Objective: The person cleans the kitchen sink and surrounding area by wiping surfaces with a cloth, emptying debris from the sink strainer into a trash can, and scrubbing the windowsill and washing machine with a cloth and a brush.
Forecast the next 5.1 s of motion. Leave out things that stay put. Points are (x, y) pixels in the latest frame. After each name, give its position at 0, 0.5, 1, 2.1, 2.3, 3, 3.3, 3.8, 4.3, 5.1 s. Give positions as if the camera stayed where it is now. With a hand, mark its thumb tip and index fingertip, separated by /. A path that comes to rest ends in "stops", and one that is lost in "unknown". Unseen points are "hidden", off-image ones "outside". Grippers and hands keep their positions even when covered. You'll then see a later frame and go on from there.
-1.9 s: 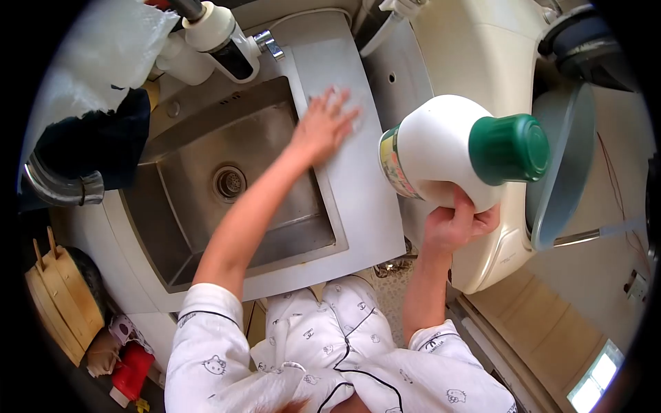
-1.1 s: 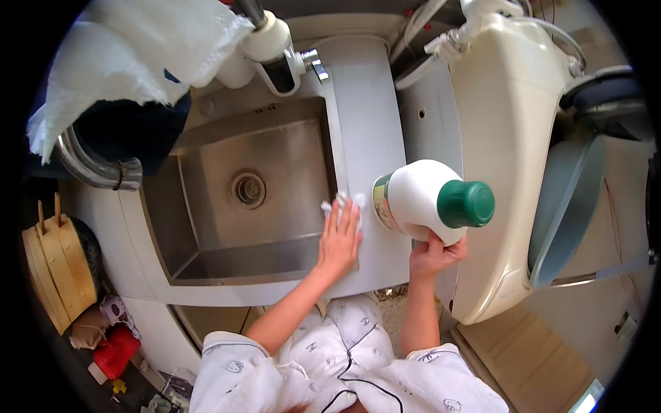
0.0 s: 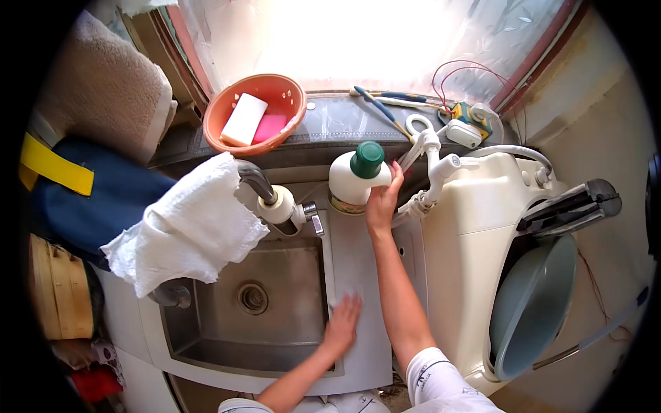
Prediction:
small white wiping cloth: (346, 304) (329, 375) (361, 303) (361, 304) (361, 303) (363, 303) (362, 303) (362, 304) (362, 303) (325, 296)
bunch of toothbrushes: (390, 104) (390, 104) (374, 100) (357, 89) (355, 93) (401, 103) (403, 105) (409, 100) (286, 95) (330, 160)
left hand: (349, 322)/(359, 300) (327, 392)/(339, 380) (349, 318)/(365, 300) (350, 319)/(364, 301) (349, 320)/(364, 302) (352, 319)/(365, 302) (351, 318)/(365, 301) (350, 320)/(365, 302) (350, 320)/(364, 303) (315, 305)/(324, 295)
right hand: (375, 176)/(394, 163) (371, 152)/(365, 144) (380, 113)/(379, 109) (372, 96)/(370, 88) (368, 97)/(360, 93) (416, 121)/(419, 114) (424, 116)/(418, 111) (428, 102)/(423, 103) (292, 100)/(287, 96) (297, 113)/(298, 127)

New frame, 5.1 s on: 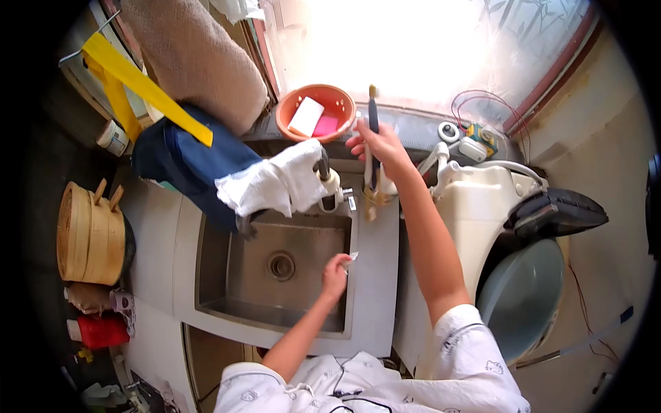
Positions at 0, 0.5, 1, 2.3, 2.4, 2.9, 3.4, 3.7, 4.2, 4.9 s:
small white wiping cloth: (349, 260) (308, 326) (258, 369) (230, 392) (227, 394) (320, 359) (475, 111) (435, 114) (419, 109) (384, 106)
bunch of toothbrushes: (372, 155) (331, 287) (272, 333) hidden hidden hidden hidden hidden hidden hidden
orange bowl with soap bars: (315, 113) (315, 113) (315, 113) (315, 113) (315, 113) (315, 113) (315, 113) (322, 115) (305, 123) (285, 111)
left hand: (340, 266)/(349, 259) (324, 297)/(324, 299) (274, 337)/(279, 325) (237, 381)/(241, 374) (238, 375)/(246, 370) (323, 326)/(332, 311) (342, 89)/(347, 80) (332, 100)/(328, 86) (287, 116)/(285, 117) (262, 112)/(266, 113)
right hand: (356, 123)/(354, 131) (321, 273)/(307, 260) (255, 328)/(251, 325) (262, 382)/(259, 375) (253, 386)/(250, 373) (351, 312)/(344, 294) (467, 120)/(463, 106) (399, 124)/(424, 122) (397, 132)/(402, 113) (364, 121)/(382, 108)

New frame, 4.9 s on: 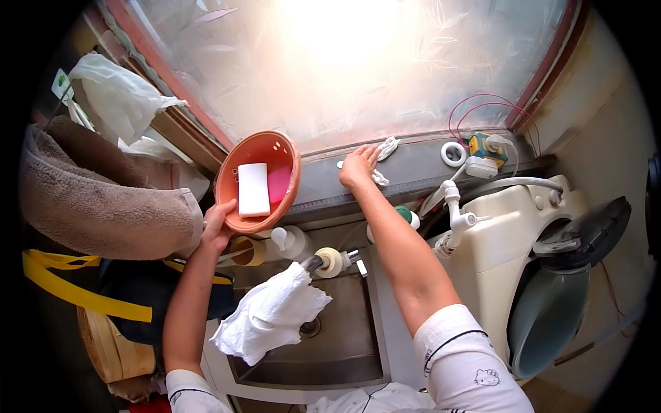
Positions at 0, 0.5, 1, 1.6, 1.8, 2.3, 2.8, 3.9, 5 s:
small white wiping cloth: (379, 158) (379, 158) (379, 158) (379, 158) (360, 158) (387, 153) (283, 189) (388, 167) (382, 148)
orange bowl with soap bars: (258, 183) (262, 195) (249, 189) (252, 189) (249, 189) (257, 188) (237, 172) (291, 187) (291, 187)
small white round cap: (341, 164) hidden hidden hidden (418, 165) stops
left hand: (233, 199)/(238, 196) (229, 208)/(231, 206) (221, 206)/(228, 203) (225, 207)/(232, 203) (223, 206)/(230, 202) (227, 204)/(234, 200) (208, 190)/(216, 186) (308, 186)/(306, 190) (382, 171)/(391, 160)
right hand: (350, 167)/(367, 145) (341, 165)/(344, 161) (337, 198)/(340, 184) (406, 147)/(409, 139) (361, 182)/(362, 161) (383, 166)/(387, 155) (285, 203)/(266, 184) (408, 171)/(416, 159) (389, 185)/(393, 166)

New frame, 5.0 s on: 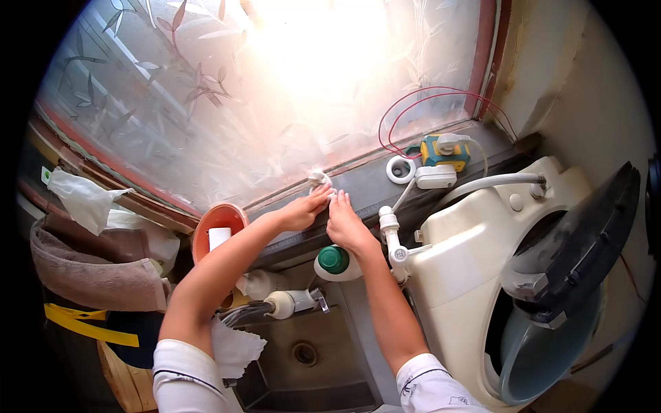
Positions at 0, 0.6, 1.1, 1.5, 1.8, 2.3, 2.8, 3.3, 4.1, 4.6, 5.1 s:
white bottle with green cap: (337, 262) (337, 262) (337, 262) (335, 268) (350, 293) (356, 315) (356, 316) (373, 312) (367, 313) (362, 301) (358, 297)
small white wiping cloth: (319, 183) (365, 182) (373, 191) (355, 205) (349, 211) (355, 208) (329, 247) (373, 226) (358, 232) (365, 200) (372, 202)
left hand: (321, 208)/(332, 192) (353, 202)/(377, 194) (356, 222)/(386, 203) (334, 232)/(361, 214) (341, 244)/(357, 220) (351, 240)/(367, 220) (320, 254)/(313, 251) (365, 225)/(365, 227) (349, 229)/(352, 222) (359, 198)/(358, 195) (362, 205)/(370, 198)
right hand: (331, 221)/(335, 198) (322, 224)/(325, 221) (350, 267)/(352, 248) (321, 280)/(331, 251) (334, 302)/(339, 289) (334, 317)/(341, 306) (335, 318)/(343, 304) (346, 315)/(358, 305) (346, 322)/(358, 307) (347, 307)/(359, 294) (342, 307)/(359, 291)

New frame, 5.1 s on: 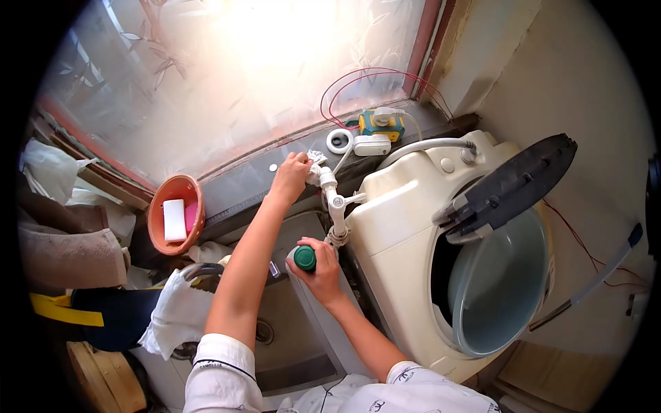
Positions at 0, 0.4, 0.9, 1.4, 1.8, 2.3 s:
small white wiping cloth: (314, 167) (284, 202) (397, 223) (296, 341) (232, 351) (229, 340)
left hand: (305, 170)/(312, 164) (277, 212)/(278, 190) (393, 238)/(397, 211) (283, 342)/(293, 333) (223, 356)/(228, 343) (222, 346)/(223, 338)
right hand: (290, 260)/(305, 242) (332, 306)/(346, 287) (411, 366)/(409, 360) (323, 348)/(318, 336) (285, 289)/(273, 267) (230, 328)/(232, 331)

